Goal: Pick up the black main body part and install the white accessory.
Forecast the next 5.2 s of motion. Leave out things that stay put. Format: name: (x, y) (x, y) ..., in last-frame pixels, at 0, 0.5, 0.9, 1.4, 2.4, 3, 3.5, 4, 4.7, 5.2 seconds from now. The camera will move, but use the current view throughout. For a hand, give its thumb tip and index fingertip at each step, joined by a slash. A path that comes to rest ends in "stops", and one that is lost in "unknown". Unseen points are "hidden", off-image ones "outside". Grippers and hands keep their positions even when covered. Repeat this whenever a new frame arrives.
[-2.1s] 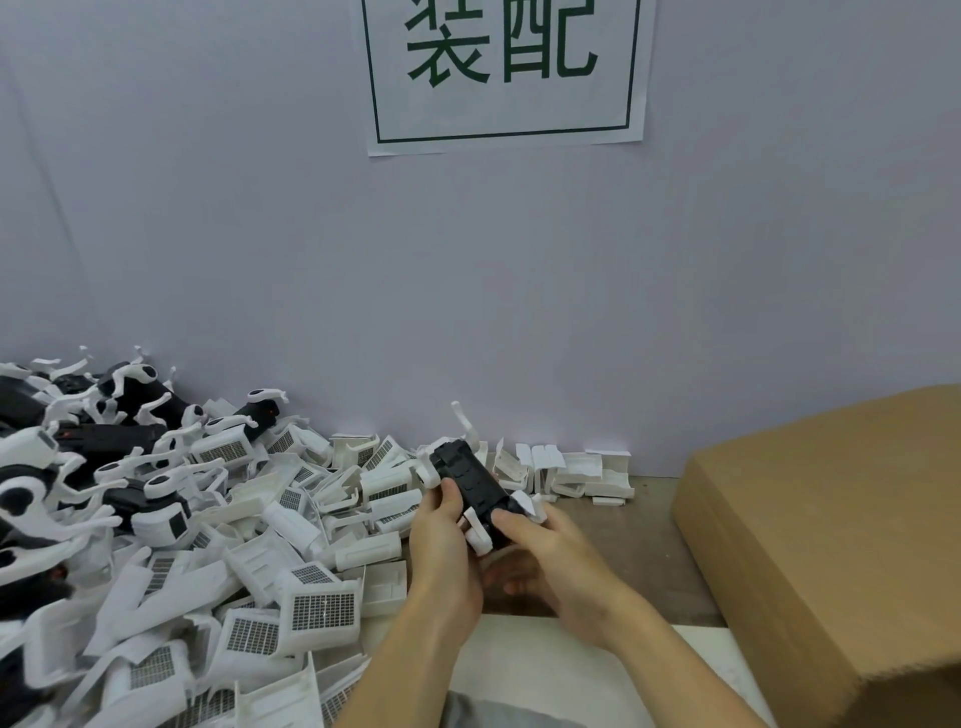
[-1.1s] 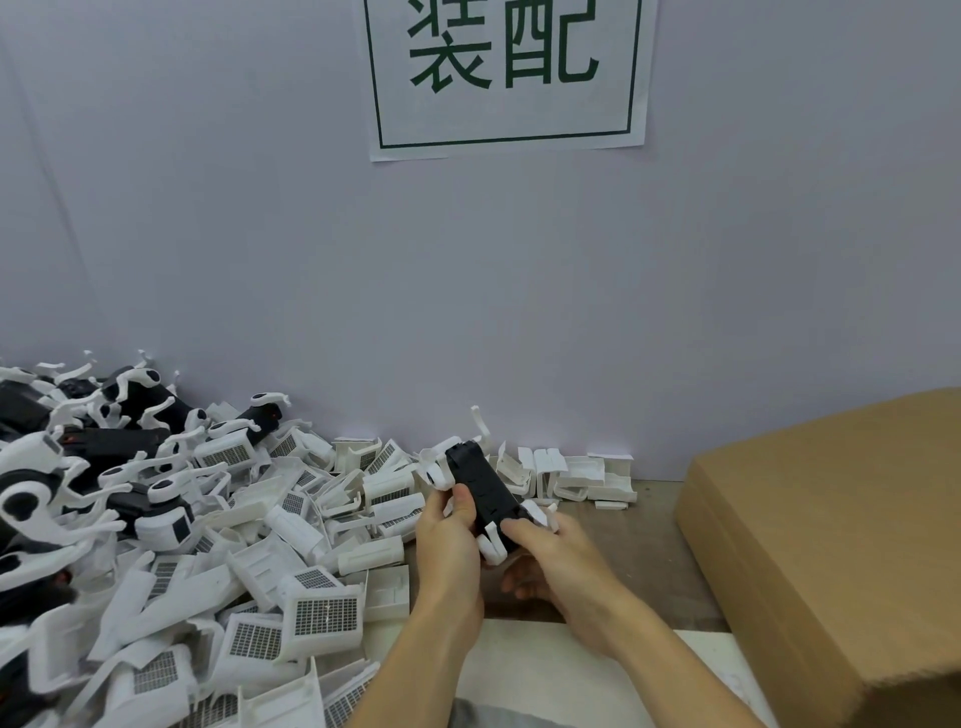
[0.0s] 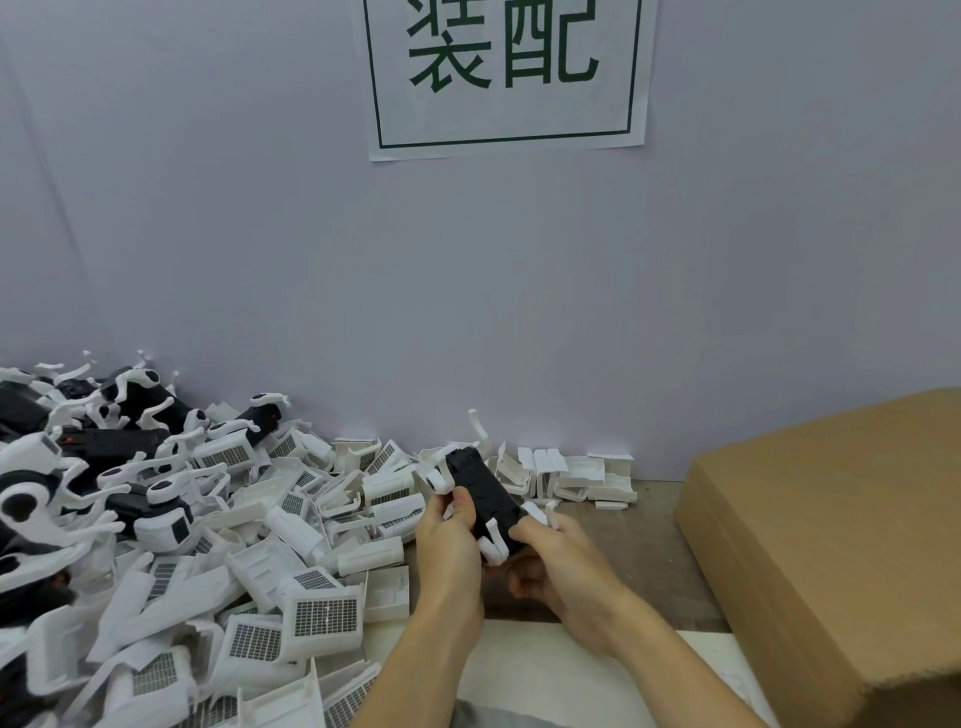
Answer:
black robot dog body with white legs: (483, 497) (486, 492) (483, 519) (497, 523) (528, 522) (529, 524) (527, 528) (534, 518) (534, 504) (537, 498)
white cover with grid panel: (581, 474) (581, 474) (581, 474) (581, 477) (544, 499) (554, 488) (536, 511) (535, 510) (534, 497) (536, 492)
left hand: (464, 487)/(482, 482) (469, 475)/(494, 480) (505, 476)/(509, 479) (518, 479)/(520, 499) (537, 484)/(541, 469) (508, 476)/(525, 463) (523, 483)/(539, 480) (518, 477)/(541, 487) (524, 482)/(549, 508) (530, 496)/(546, 488)
right hand: (503, 533)/(489, 538) (506, 519)/(491, 536) (600, 487)/(577, 472) (604, 502)/(592, 495) (559, 474)/(543, 457) (543, 481)/(554, 448) (542, 492)/(518, 505) (533, 485)/(512, 504) (542, 479)/(524, 485) (548, 490)/(533, 481)

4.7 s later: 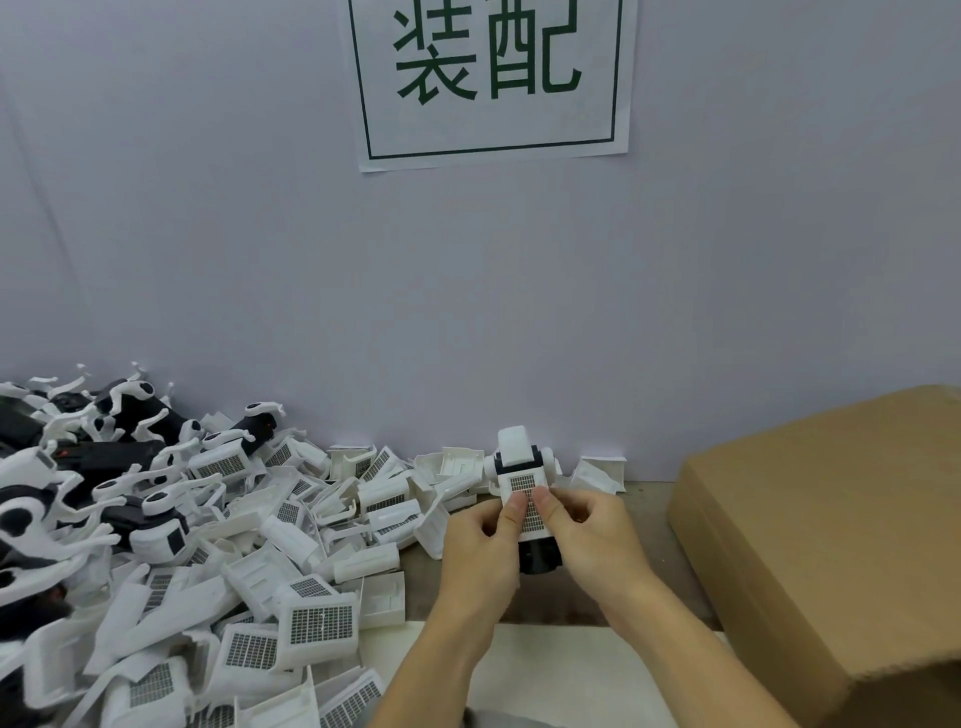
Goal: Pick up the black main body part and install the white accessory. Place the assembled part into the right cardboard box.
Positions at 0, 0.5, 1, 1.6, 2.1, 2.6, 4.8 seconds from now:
black robot dog body with white legs: (527, 507) (529, 502) (540, 508) (551, 499) (518, 493) (497, 503) hidden
white cover with grid panel: (526, 501) (528, 496) (540, 501) (527, 494) (516, 489) (494, 503) hidden
left hand: (516, 486)/(542, 511) (523, 500)/(538, 492) (537, 501)/(546, 495) (467, 473)/(483, 496) (434, 469)/(462, 479) (449, 463)/(480, 472) unknown
right hand: (534, 483)/(517, 489) (540, 493)/(525, 485) (548, 472)/(528, 495) (577, 477)/(550, 490) (534, 544)/(524, 471) (515, 539)/(498, 461) unknown

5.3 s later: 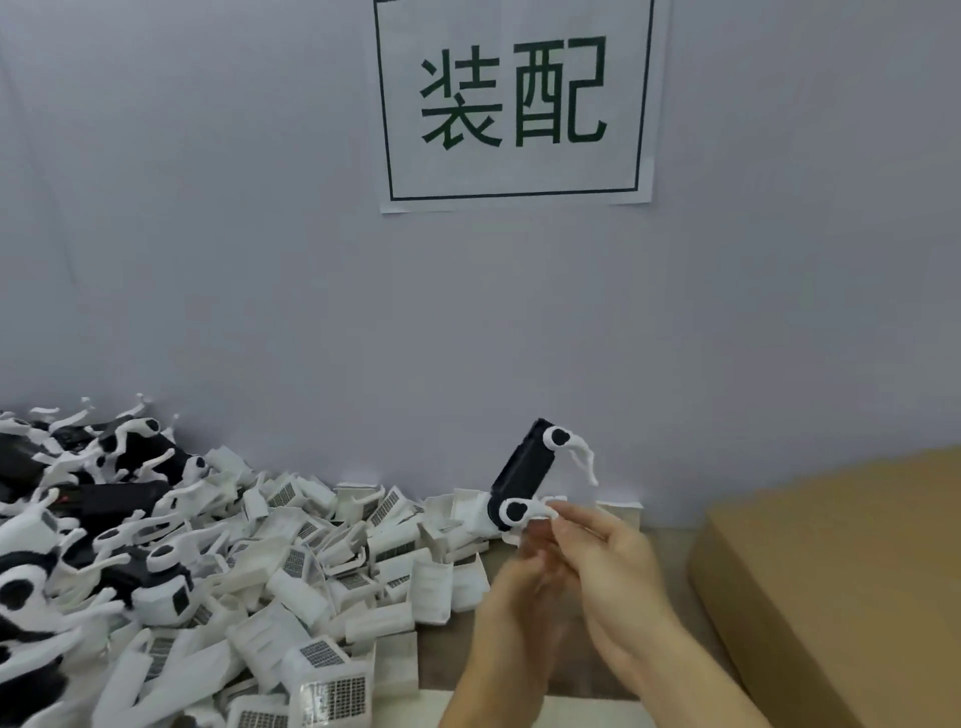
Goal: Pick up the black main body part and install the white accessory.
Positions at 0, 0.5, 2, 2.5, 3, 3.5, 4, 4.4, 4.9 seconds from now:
black robot dog body with white legs: (521, 477) (516, 544) (528, 563) (573, 574) (560, 564) (475, 572) (514, 562) stops
right hand: (556, 526)/(544, 509) (604, 582)/(579, 553) (517, 616)/(517, 577) (535, 558)/(566, 517) (543, 547)/(557, 523) (549, 576)/(528, 578) (523, 578)/(511, 582) (522, 597)/(502, 572) (530, 590)/(511, 574)

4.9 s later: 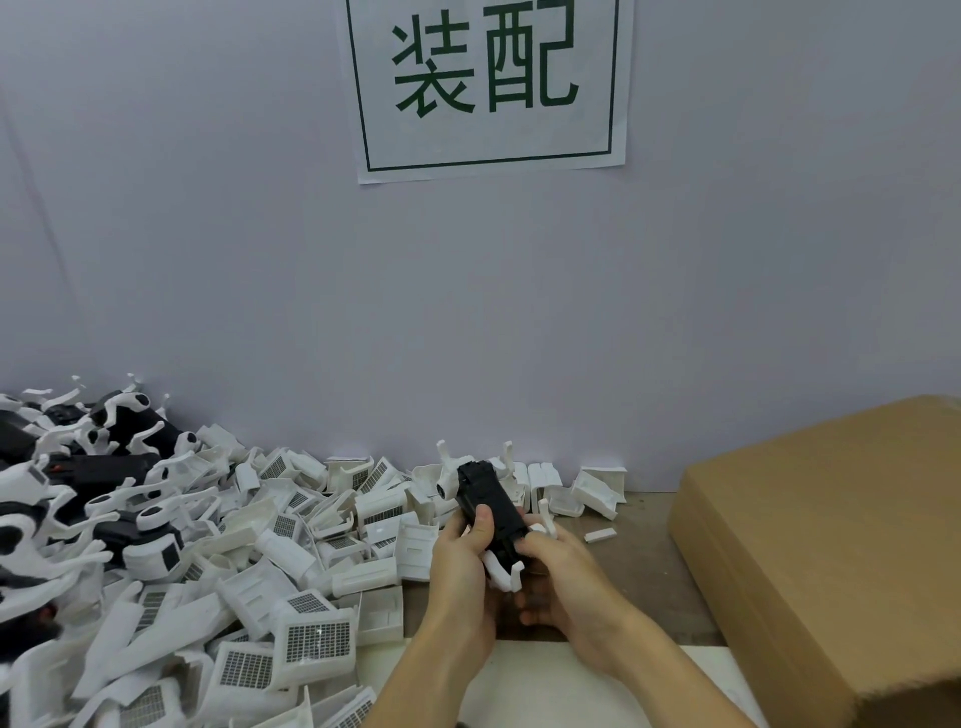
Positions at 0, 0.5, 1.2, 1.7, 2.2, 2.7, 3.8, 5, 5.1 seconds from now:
black robot dog body with white legs: (493, 512) (486, 515) (488, 506) (488, 503) (448, 498) (364, 469) (500, 537) (519, 527) (504, 526)
white cover with grid panel: (416, 552) (416, 552) (416, 552) (416, 552) (428, 542) (439, 531) (546, 523) (523, 520) (504, 524)
left hand: (490, 508)/(509, 502) (483, 509)/(509, 504) (480, 499)/(502, 487) (484, 498)/(505, 488) (450, 476)/(486, 485) (357, 425)/(380, 435) (519, 488)/(487, 508) (513, 498)/(519, 506) (497, 498)/(501, 506)
right hand: (507, 543)/(490, 530) (506, 554)/(483, 524) (511, 558)/(489, 526) (504, 542)/(489, 530) (513, 556)/(480, 525) (422, 544)/(455, 562) (552, 531)/(556, 509) (531, 542)/(512, 496) (517, 549)/(497, 495)

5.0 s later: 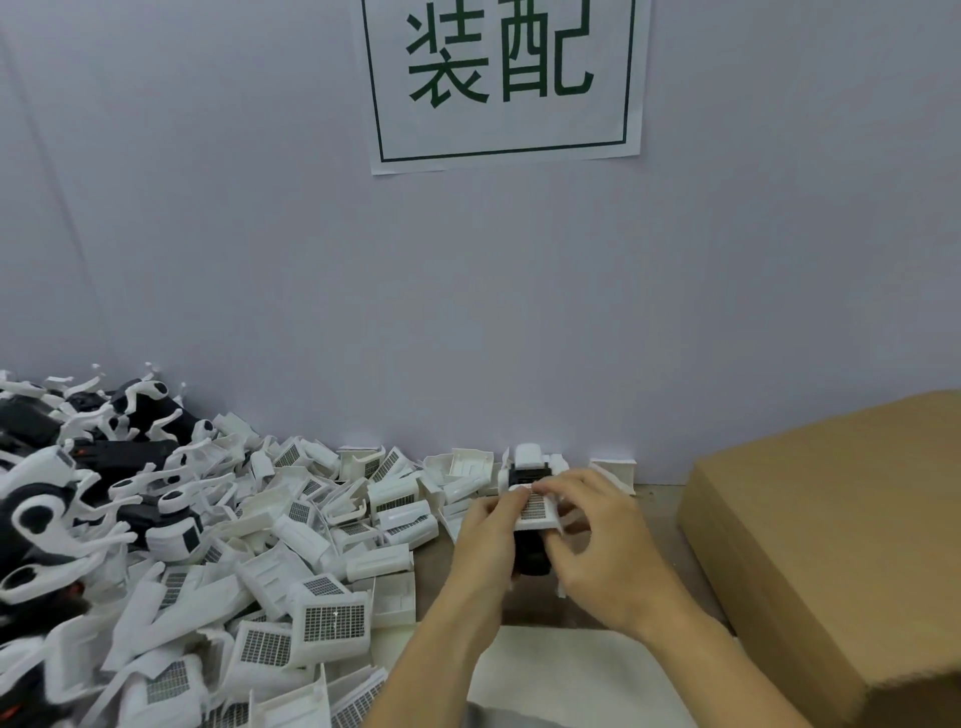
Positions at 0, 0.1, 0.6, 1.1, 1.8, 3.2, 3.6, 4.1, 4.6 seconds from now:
black robot dog body with white legs: (530, 516) (515, 515) (527, 503) (529, 505) (532, 510) (537, 511) (538, 502) (574, 484) (546, 492)
white cover with grid panel: (535, 509) (516, 512) (526, 497) (534, 498) (533, 510) (536, 502) (539, 496) (584, 470) (553, 472)
left hand: (524, 487)/(530, 495) (508, 487)/(512, 495) (520, 476)/(511, 481) (528, 472)/(515, 478) (527, 481)/(524, 480) (524, 490)/(549, 506) (533, 497)/(532, 494) (507, 473)/(517, 483) (448, 461)/(483, 469)
right hand: (542, 531)/(523, 485) (528, 537)/(508, 484) (534, 506)/(542, 471) (547, 491)/(535, 481) (542, 501)/(534, 486) (539, 505)/(527, 484) (545, 500)/(552, 471) (588, 484)/(571, 491) (573, 490)/(560, 478)

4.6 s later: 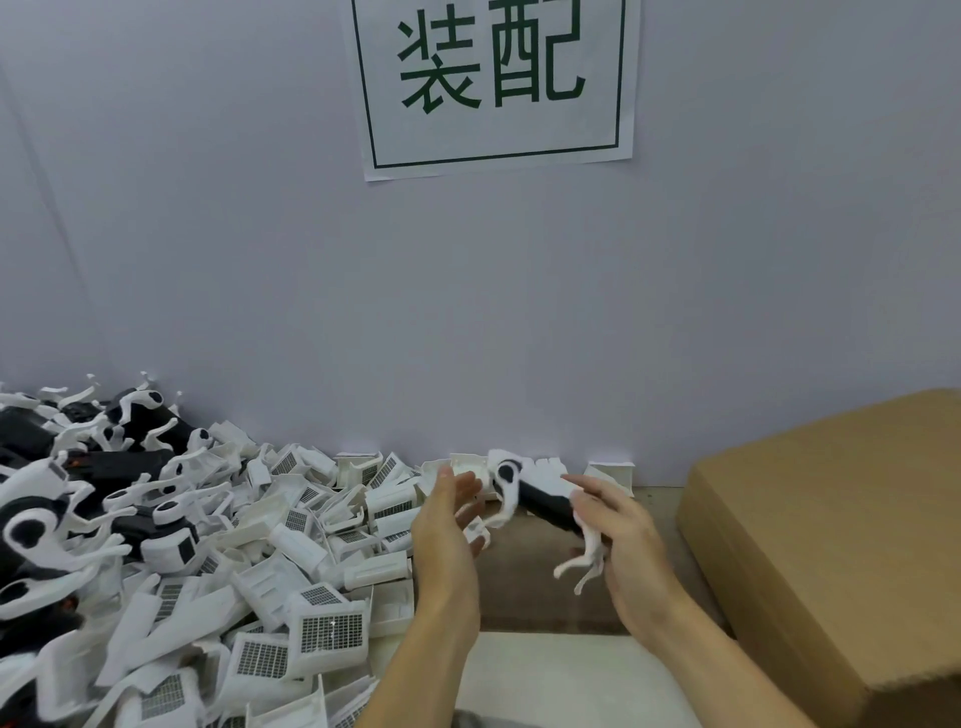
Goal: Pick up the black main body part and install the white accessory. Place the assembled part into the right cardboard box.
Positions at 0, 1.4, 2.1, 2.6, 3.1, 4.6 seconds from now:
black robot dog body with white legs: (544, 497) (719, 345) hidden hidden hidden hidden
black robot dog body with white legs: (150, 531) (150, 531) (150, 531) (150, 531) (162, 525) (550, 502)
left hand: (445, 467)/(481, 474) (525, 549)/(538, 561) (565, 557)/(562, 557) unknown
right hand: (570, 495)/(558, 483) (717, 353)/(696, 371) (630, 445)/(601, 447) (552, 553)/(530, 567) (547, 558)/(525, 572) (520, 552)/(531, 516)

